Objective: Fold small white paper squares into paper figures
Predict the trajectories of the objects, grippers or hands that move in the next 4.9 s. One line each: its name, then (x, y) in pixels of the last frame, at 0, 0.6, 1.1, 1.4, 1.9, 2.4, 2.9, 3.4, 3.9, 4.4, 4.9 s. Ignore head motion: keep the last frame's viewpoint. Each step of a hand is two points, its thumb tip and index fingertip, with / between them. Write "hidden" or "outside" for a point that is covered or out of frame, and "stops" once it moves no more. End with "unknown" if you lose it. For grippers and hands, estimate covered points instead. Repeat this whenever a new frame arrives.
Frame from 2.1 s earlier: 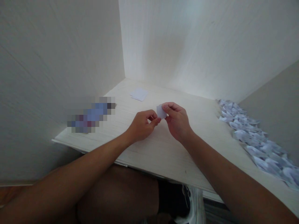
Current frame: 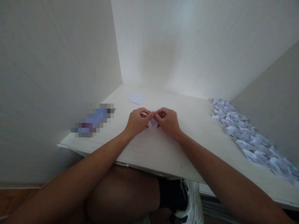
small folded white paper: (154, 121) (150, 129) (145, 132) (146, 132) (146, 131) (148, 133) stops
left hand: (156, 113)/(151, 116) (147, 124)/(147, 122) (148, 126)/(146, 125) (147, 127)/(146, 123) (145, 126)/(146, 125) (144, 128)/(149, 129) (143, 130)/(148, 132) stops
right hand: (153, 112)/(156, 116) (154, 126)/(152, 125) (151, 132)/(149, 132) (150, 132)/(149, 132) (153, 129)/(150, 133) (152, 130)/(149, 132) (152, 131)/(149, 134) stops

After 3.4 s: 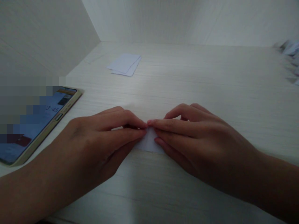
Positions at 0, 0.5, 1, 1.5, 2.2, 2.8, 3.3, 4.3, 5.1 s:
small folded white paper: (149, 141) (149, 141) (150, 140) (150, 141) (149, 141) (149, 141) (150, 141) (144, 142) (155, 138)
left hand: (136, 138)/(150, 138) (135, 137)/(149, 141) (133, 137)/(151, 139) (135, 136)/(151, 141) (134, 136)/(152, 139) (135, 137)/(152, 137) (143, 144)/(149, 153) (140, 208)/(138, 143) (146, 141)/(145, 136)
right hand: (160, 136)/(152, 141) (160, 137)/(152, 143) (161, 136)/(155, 143) (159, 137)/(152, 143) (160, 136)/(153, 145) (157, 136)/(153, 141) (157, 136)/(158, 140) (161, 136)/(157, 133) (159, 140)/(152, 121)

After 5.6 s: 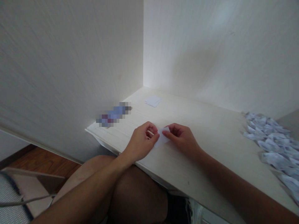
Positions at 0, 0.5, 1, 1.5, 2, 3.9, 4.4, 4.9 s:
small folded white paper: (162, 136) (163, 139) (161, 142) (162, 146) (162, 144) (158, 148) stops
left hand: (159, 134)/(157, 133) (162, 136)/(159, 135) (157, 137)/(159, 136) (156, 144)/(160, 143) (156, 146)/(158, 143) (152, 155)/(161, 147) (152, 161)/(161, 149) (158, 162)/(157, 153)
right hand: (162, 130)/(164, 134) (163, 131)/(163, 134) (162, 134)/(161, 135) (163, 137)/(163, 134) (162, 136)/(160, 136) (162, 150)/(157, 152) (162, 156)/(158, 155) (161, 154)/(157, 148)

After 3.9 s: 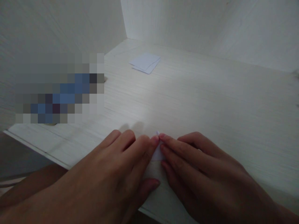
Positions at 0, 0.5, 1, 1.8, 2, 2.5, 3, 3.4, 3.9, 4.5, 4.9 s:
small folded white paper: (157, 152) (159, 152) (159, 152) (163, 146) (162, 149) (153, 148) (157, 149) (232, 138) (191, 86) (169, 98) (167, 104)
left hand: (147, 169)/(163, 151) (147, 180)/(163, 154) (159, 186)/(157, 160) (155, 138)/(154, 134) (152, 145)/(155, 133) (160, 145)/(162, 126) (160, 149)/(166, 129) (240, 164)/(197, 139) (193, 96)/(196, 50) (169, 101)/(170, 86) (169, 103)/(170, 91)
right hand: (167, 161)/(156, 161) (165, 170)/(158, 164) (165, 172)/(156, 155) (164, 193)/(169, 151) (164, 192)/(170, 149) (168, 187)/(171, 146) (169, 186)/(173, 147) (235, 164)/(242, 131) (196, 87)/(213, 74) (172, 102)/(176, 92) (169, 105)/(169, 95)

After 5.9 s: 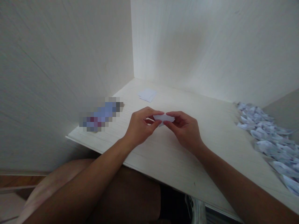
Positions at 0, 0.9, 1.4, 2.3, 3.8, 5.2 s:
left hand: (161, 121)/(164, 114) (162, 123)/(159, 119) (166, 124)/(162, 117) (167, 119)/(165, 117) (159, 118)/(153, 113) (160, 115)/(157, 118)
right hand: (164, 121)/(166, 115) (162, 121)/(166, 115) (164, 119)/(170, 114) (163, 121)/(164, 119) (166, 119)/(175, 115) (168, 118)/(167, 118)

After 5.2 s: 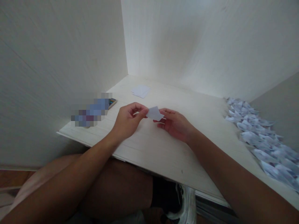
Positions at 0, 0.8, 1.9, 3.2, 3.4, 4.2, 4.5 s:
left hand: (150, 109)/(147, 112) (149, 106)/(146, 111) (152, 113)/(147, 112) (145, 112)/(147, 111) (147, 113)/(148, 112) (152, 115)/(151, 115) (152, 113)/(149, 113)
right hand: (157, 111)/(157, 112) (156, 112)/(156, 113) (158, 113)/(164, 109) (155, 117)/(155, 109) (155, 116)/(155, 112) (155, 113)/(157, 116) (154, 111)/(157, 113)

